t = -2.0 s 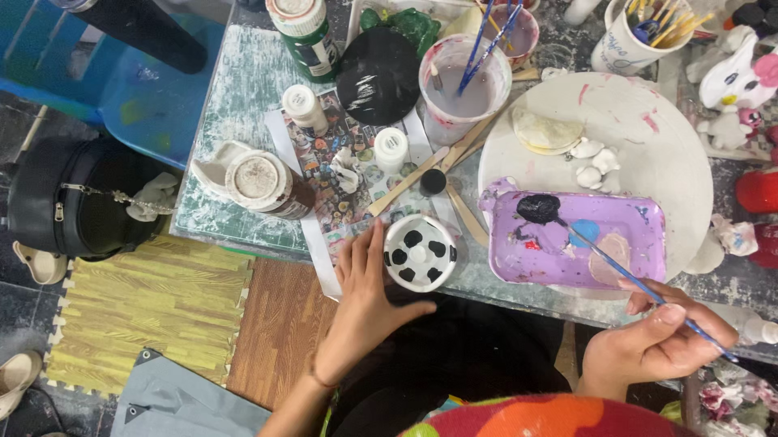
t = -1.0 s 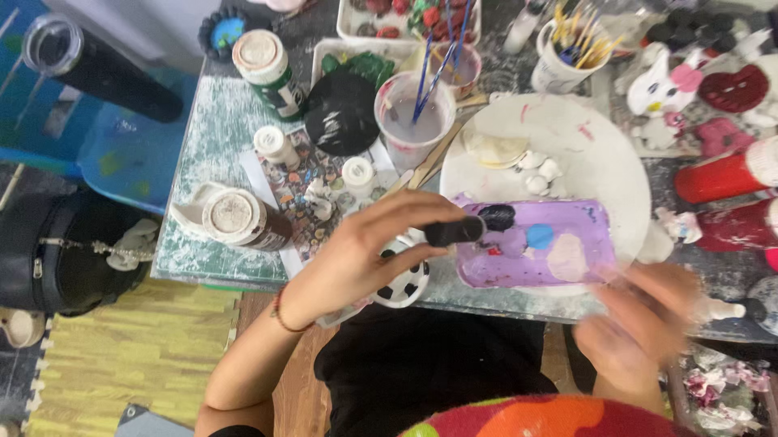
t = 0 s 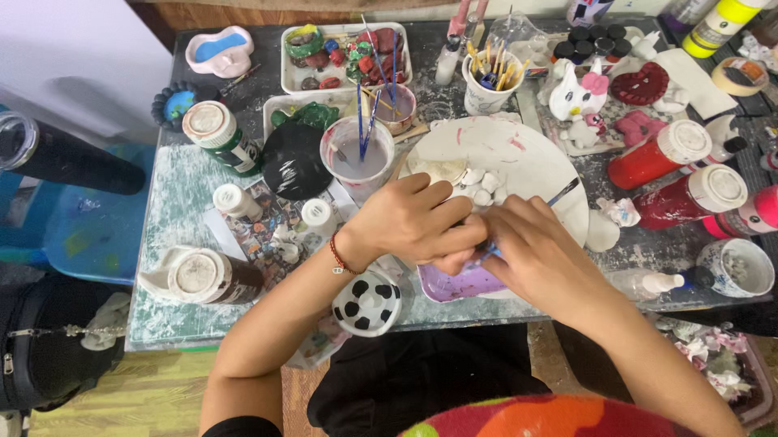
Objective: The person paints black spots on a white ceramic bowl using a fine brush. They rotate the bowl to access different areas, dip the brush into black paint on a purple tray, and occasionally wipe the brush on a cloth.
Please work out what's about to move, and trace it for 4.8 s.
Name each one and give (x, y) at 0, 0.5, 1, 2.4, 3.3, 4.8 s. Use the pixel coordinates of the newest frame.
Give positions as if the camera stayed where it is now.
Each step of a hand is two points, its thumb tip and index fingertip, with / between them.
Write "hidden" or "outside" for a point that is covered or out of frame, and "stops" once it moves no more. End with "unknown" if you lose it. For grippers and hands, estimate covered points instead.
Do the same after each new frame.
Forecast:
blue fine paintbrush: (553, 202) (522, 222) (526, 236) (671, 357) (588, 319) (628, 312)
small black paint pot: (483, 235) (494, 203) (498, 195) (508, 217) (509, 210) (495, 198)
left hand: (478, 239)/(459, 221) (485, 241)/(500, 178) (504, 186)/(465, 178) (495, 238)/(531, 203) (496, 216)/(525, 199) (486, 216)/(500, 181)
right hand: (488, 263)/(482, 222) (500, 229)/(509, 187) (498, 217)/(526, 194) (696, 406)/(678, 334) (605, 337)/(597, 306) (688, 340)/(652, 320)

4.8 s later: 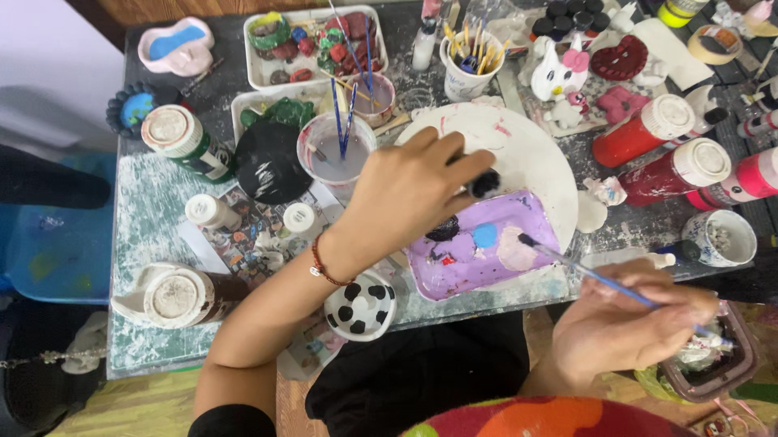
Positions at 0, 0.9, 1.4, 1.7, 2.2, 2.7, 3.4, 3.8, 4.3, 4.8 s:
blue fine paintbrush: (620, 289) (508, 268) (507, 272) (507, 274) (579, 290) (538, 282) (552, 268) (535, 275) (541, 280) (530, 277)
small black paint pot: (480, 183) (477, 180) (479, 180) (478, 180) (472, 187) (471, 184) (472, 186) (472, 188) (471, 194) (471, 198)
left hand: (472, 203)/(484, 164) (467, 197)/(475, 159) (466, 198)/(477, 159) (463, 199)/(478, 159) (452, 184)/(478, 167) (454, 196)/(473, 184) stops
right hand: (680, 313)/(643, 294) (515, 270)/(521, 268) (507, 276)/(517, 268) (504, 276)/(517, 270) (594, 307)/(618, 305) (538, 285)/(567, 285) (565, 272)/(586, 277) (534, 276)/(563, 279) (540, 278)/(572, 278) (525, 276)/(555, 279)

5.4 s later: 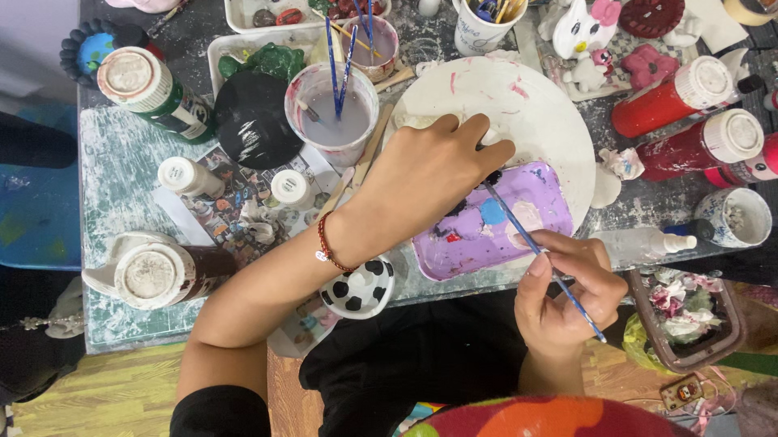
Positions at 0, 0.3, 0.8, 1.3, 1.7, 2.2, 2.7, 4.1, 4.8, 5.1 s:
blue fine paintbrush: (543, 259) (552, 255) (544, 251) (565, 225) (576, 251) (510, 258) (513, 261) (514, 260) (512, 260) (504, 258)
small black paint pot: (489, 171) (487, 170) (487, 170) (486, 171) (478, 157) (480, 150) stops
left hand: (467, 170)/(488, 153) (467, 165)/(488, 152) (467, 166)/(488, 151) (465, 165)/(491, 145) (453, 156)/(471, 137) (461, 165)/(474, 127) (457, 162)/(473, 128) (460, 164)/(475, 124) (462, 169)/(475, 125) (464, 171)/(476, 125)
right hand: (535, 252)/(569, 258) (556, 258)/(588, 259) (537, 246)/(569, 249) (587, 223)/(595, 235) (606, 257)/(613, 257) (510, 259)/(524, 259) (513, 259)/(527, 262) (510, 256)/(528, 255) (505, 253)/(521, 256) (500, 252)/(515, 255)

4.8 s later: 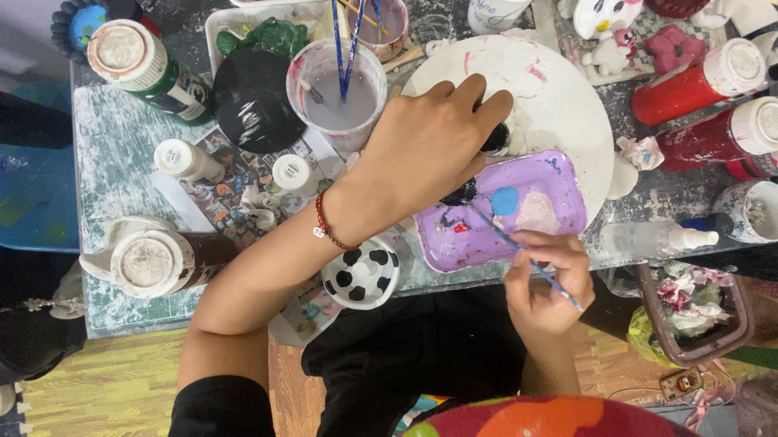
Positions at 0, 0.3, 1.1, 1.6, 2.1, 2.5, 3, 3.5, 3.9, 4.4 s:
blue fine paintbrush: (523, 252) (515, 250) (506, 245) (510, 244) (511, 244) (524, 244) (518, 247) (519, 248) (526, 249) (696, 344)
small black paint pot: (494, 136) (493, 135) (491, 134) (492, 133) (492, 133) (491, 133) (491, 134) (491, 133) (492, 132) (546, 183)
left hand: (475, 154)/(491, 107) (476, 156)/(493, 106) (474, 154)/(490, 106) (474, 154)/(490, 107) (473, 153)/(490, 106) (474, 152)/(487, 107) (472, 151)/(487, 109) (471, 150)/(486, 108) (478, 152)/(493, 104) (545, 223)/(576, 180)
right hand: (516, 245)/(532, 248) (510, 244)/(527, 247) (506, 243)/(522, 246) (507, 243)/(525, 246) (507, 241)/(524, 244) (517, 240)/(533, 241) (510, 240)/(528, 245) (510, 244)/(527, 247) (519, 246)/(537, 250) (705, 410)/(726, 354)

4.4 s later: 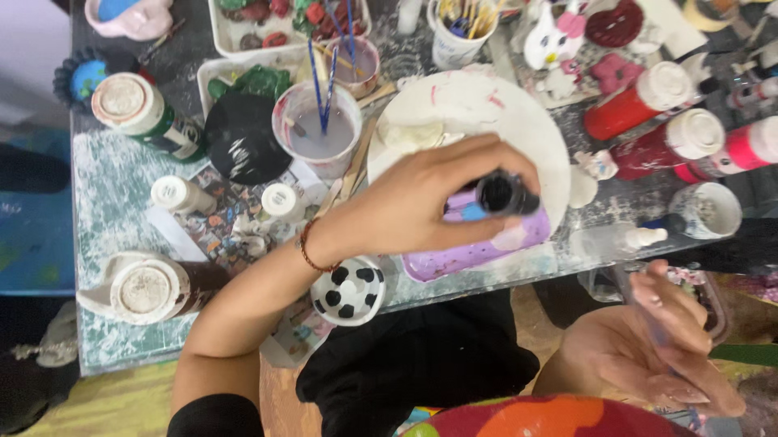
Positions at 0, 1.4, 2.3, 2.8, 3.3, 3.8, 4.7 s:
blue fine paintbrush: (656, 330) (564, 305) (555, 321) (548, 319) (534, 286) (566, 266) (618, 296)
small black paint pot: (502, 194) (554, 248) (536, 249) (536, 252) (519, 225) (542, 219) (605, 241)
left hand: (506, 229)/(525, 189) (541, 251)/(591, 209) (534, 242)/(558, 211) (530, 249)/(561, 211) (516, 209)/(538, 184) (524, 216)/(551, 176) (600, 240)/(617, 205)
right hand: (670, 390)/(684, 337) (527, 254)/(574, 237) (518, 259)/(563, 251) (511, 262)/(563, 253) (504, 239)/(543, 224) (539, 238)/(566, 204) (584, 261)/(632, 247)

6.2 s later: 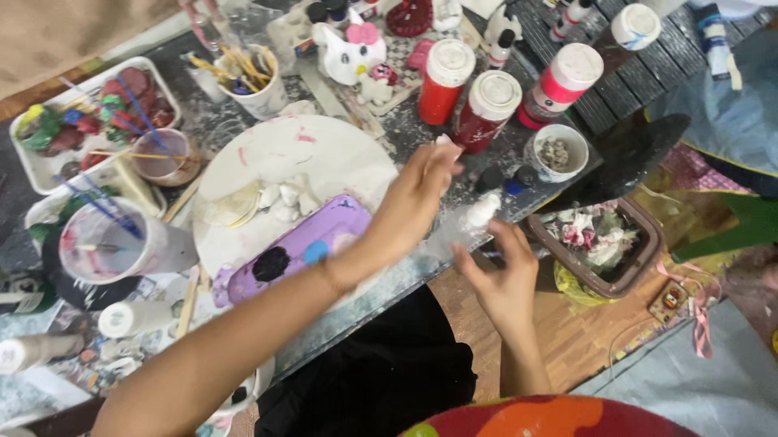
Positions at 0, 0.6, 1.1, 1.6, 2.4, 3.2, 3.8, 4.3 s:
blue fine paintbrush: hidden (515, 337) (447, 325) (385, 310) (346, 304) (351, 303) (354, 301) (363, 301)
clear spray bottle: (463, 227) (301, 283) (214, 330) (257, 309) (279, 302) (276, 303) stops
left hand: (451, 161)/(462, 156) (298, 306)/(290, 240) (182, 308)/(226, 268) (244, 312)/(253, 268) (250, 317)/(273, 278) (247, 310)/(269, 276) (254, 322)/(273, 285) (257, 322)/(267, 285)
right hand: (457, 248)/(483, 225) (535, 348)/(510, 295) (498, 348)/(452, 327) (396, 324)/(399, 304) (343, 299)/(354, 298) (347, 295)/(357, 297) (349, 292)/(358, 295) (364, 294)/(370, 293)

